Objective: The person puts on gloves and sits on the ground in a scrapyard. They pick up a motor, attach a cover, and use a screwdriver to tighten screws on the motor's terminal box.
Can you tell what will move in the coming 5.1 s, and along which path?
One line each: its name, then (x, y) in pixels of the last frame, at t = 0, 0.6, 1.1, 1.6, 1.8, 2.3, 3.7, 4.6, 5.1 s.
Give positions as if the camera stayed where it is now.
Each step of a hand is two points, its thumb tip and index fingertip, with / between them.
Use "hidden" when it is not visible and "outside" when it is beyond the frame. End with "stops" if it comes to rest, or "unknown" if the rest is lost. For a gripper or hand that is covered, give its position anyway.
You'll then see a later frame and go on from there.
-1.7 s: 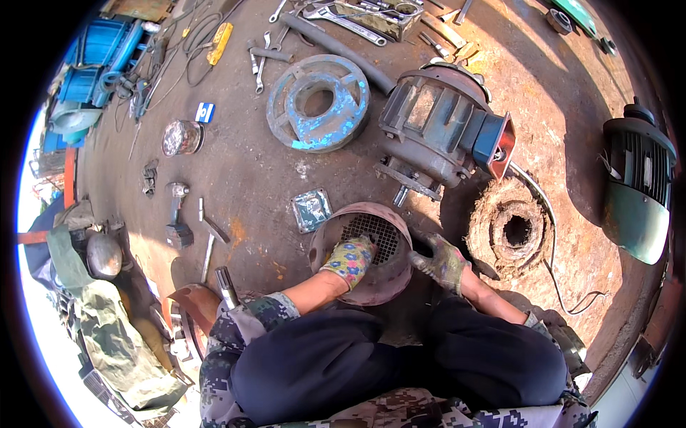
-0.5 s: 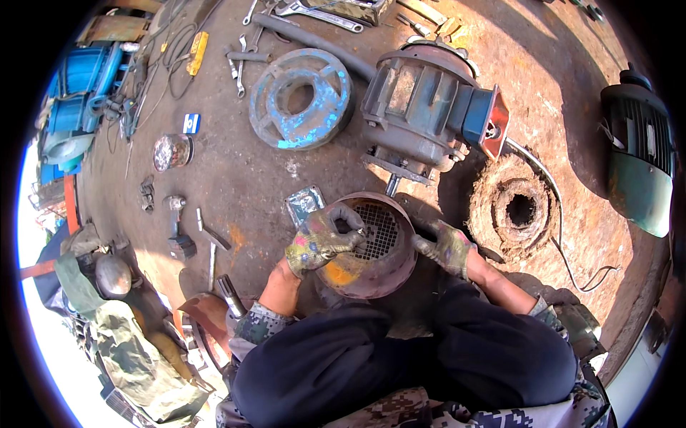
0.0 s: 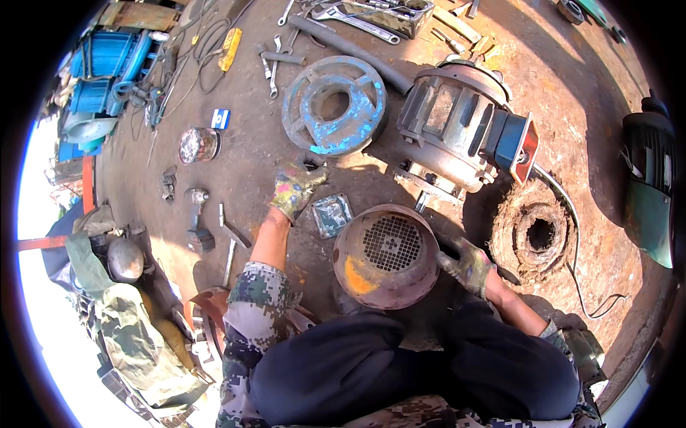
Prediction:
reddish metal fan cover with grille: (386, 257) (386, 257) (386, 257) (388, 265) (391, 274) (547, 179) (476, 73) (490, 94) (492, 95)
left hand: (326, 170)/(322, 168) (314, 172)/(306, 171) (317, 191)/(318, 187) (347, 248)/(346, 232) (341, 251)/(345, 236) (392, 78)/(417, 39) (417, 50)/(426, 70) (440, 57)/(428, 78) (437, 58)/(430, 85)
right hand: (437, 258)/(441, 235) (439, 256)/(440, 235) (442, 251)/(449, 241) (430, 257)/(439, 246) (440, 264)/(439, 245) (611, 205)/(574, 141) (537, 63)/(504, 59) (527, 99)/(506, 96) (547, 91)/(508, 92)

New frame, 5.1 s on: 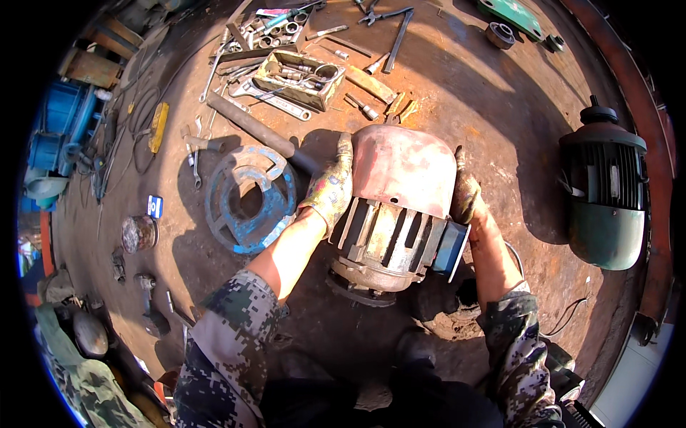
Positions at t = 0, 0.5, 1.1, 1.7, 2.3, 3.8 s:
reddish metal fan cover with grille: (404, 169) (409, 160) (416, 160) (424, 164) (421, 164) (412, 161)
left hand: (344, 138)/(343, 160) (352, 126)/(350, 146) (356, 137)/(349, 150) (373, 148)/(365, 148) (376, 125)/(354, 144) (376, 233)/(374, 195)
right hand: (466, 148)/(424, 155) (463, 153)/(429, 154) (456, 165)/(433, 164) (461, 173)/(440, 168) (460, 176)/(444, 169) (490, 179)/(485, 165)

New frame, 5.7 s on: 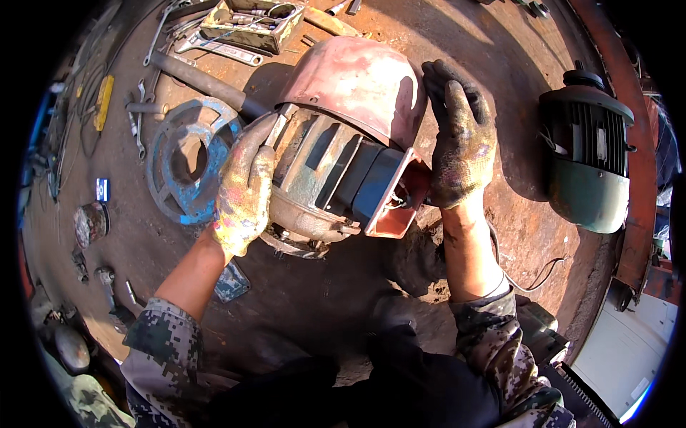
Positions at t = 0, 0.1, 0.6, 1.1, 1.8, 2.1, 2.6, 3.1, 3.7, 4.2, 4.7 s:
left hand: (269, 149)/(279, 121) (260, 145)/(273, 119) (235, 158)/(246, 131) (231, 153)/(240, 126) (224, 147)/(228, 125) (233, 146)/(238, 124) (262, 159)/(262, 138) (288, 169)/(280, 139) (291, 170)/(281, 137) (283, 165)/(275, 142) (237, 159)/(239, 141)
right hand: (456, 93)/(441, 74) (452, 99)/(436, 83) (458, 141)/(443, 129) (449, 155)/(434, 143) (428, 208)/(420, 185) (373, 263)/(353, 225) (389, 242)/(378, 205) (420, 261)/(413, 255) (407, 243)/(410, 245) (412, 252)/(408, 263) (394, 262)/(373, 228)

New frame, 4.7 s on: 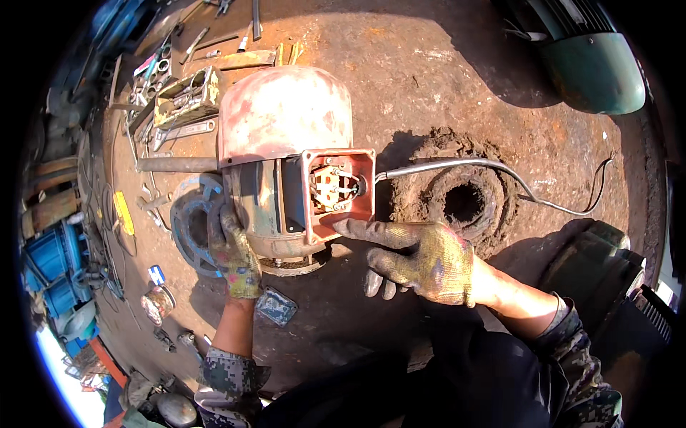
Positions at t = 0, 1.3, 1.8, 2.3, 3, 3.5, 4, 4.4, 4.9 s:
left hand: (228, 215)/(227, 198) (245, 221)/(238, 201) (263, 206)/(244, 192) (266, 208)/(244, 190) (259, 204)/(245, 197) (361, 298)/(348, 271) (306, 278)/(300, 257) (289, 261)/(255, 231) (313, 224)/(276, 189)
right hand: (373, 257)/(349, 228) (329, 221)/(326, 239) (386, 231)/(389, 232) (401, 241)/(393, 212) (347, 224)/(357, 216) (361, 306)/(350, 298) (381, 295)/(372, 285) (382, 249)/(378, 226) (319, 168)/(293, 119)

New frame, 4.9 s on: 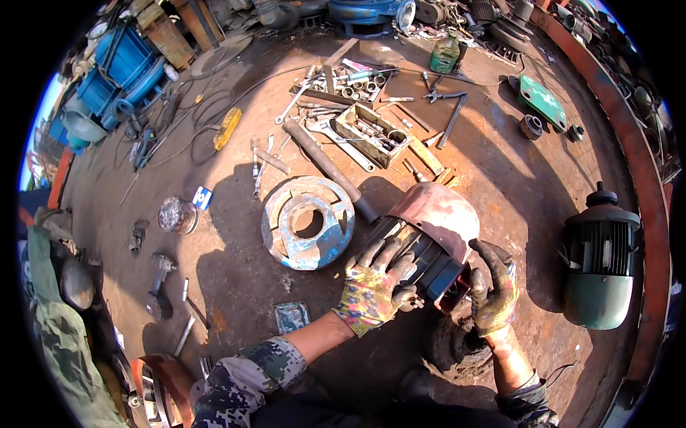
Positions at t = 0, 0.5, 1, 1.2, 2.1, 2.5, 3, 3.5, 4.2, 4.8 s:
blue-handled screwdriver: (357, 77) (357, 77) (357, 77) (357, 77) hidden hidden (517, 111) (536, 352) (492, 321) (439, 378)
left hand: (410, 290)/(411, 256) (405, 286)/(410, 252) (324, 247)/(319, 230) (317, 232)/(314, 216) (330, 228)/(328, 211) (324, 221)/(319, 204) (325, 211)/(322, 190) (310, 220)/(313, 215) (413, 289)/(410, 264) (389, 357)/(409, 337)
right hand: (475, 271)/(480, 245) (440, 238)/(438, 214) (445, 237)/(440, 216) (445, 235)/(443, 212) (360, 83)/(356, 73) (357, 75)/(359, 73) (536, 114)/(532, 96) (540, 364)/(547, 352) (493, 342)/(503, 326) (477, 391)/(481, 371)

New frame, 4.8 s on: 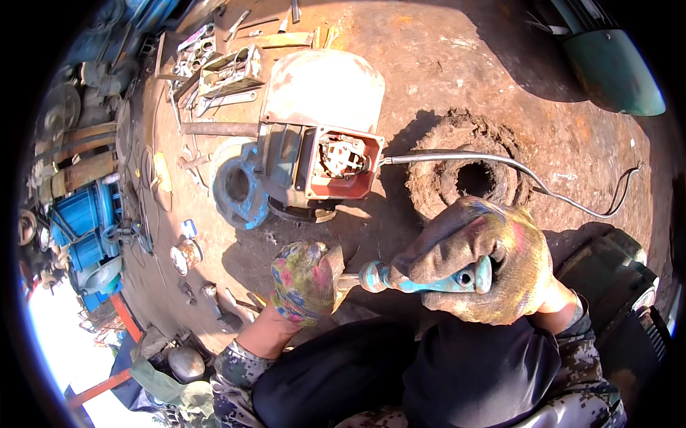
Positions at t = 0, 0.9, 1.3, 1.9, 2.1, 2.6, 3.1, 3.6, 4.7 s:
blue-handled screwdriver: (402, 278) (459, 220) (429, 175) (398, 163) (369, 163) (395, 157) (391, 156) (386, 153) (410, 194)
left hand: (343, 270)/(340, 242) (330, 249)/(330, 226) (321, 181)/(294, 166) (313, 196)/(305, 194) (332, 204)/(324, 200) (318, 173)/(296, 153) (283, 145)/(298, 143) (322, 175)/(310, 157) (325, 179)/(316, 178)
right hand: (434, 299)/(418, 269) (470, 237)/(455, 206) (442, 198)/(436, 158) (427, 197)/(409, 152) (431, 207)/(410, 159) (443, 177)/(418, 164) (414, 195)/(369, 171) (413, 195)/(353, 123) (460, 227)/(429, 203)

